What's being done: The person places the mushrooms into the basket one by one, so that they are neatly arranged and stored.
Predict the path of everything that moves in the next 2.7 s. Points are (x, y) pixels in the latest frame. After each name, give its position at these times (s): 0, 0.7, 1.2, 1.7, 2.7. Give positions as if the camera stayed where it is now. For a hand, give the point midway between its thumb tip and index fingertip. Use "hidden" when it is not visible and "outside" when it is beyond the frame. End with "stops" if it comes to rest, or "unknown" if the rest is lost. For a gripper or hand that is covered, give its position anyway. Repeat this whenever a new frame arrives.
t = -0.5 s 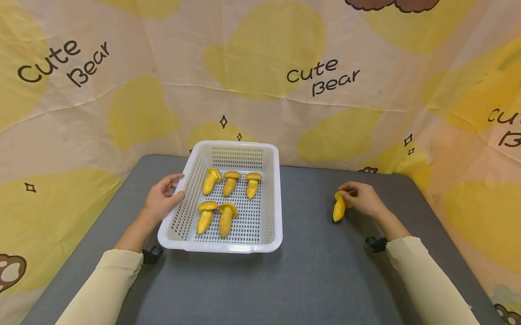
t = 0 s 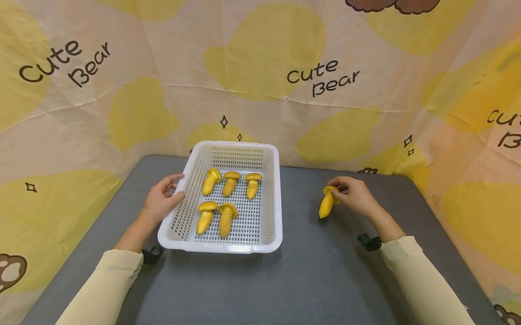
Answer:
yellow mushroom: (327, 202) (313, 193) (291, 193) (263, 211) (250, 222)
right hand: (327, 190) (313, 181) (291, 179) (259, 195) (242, 209)

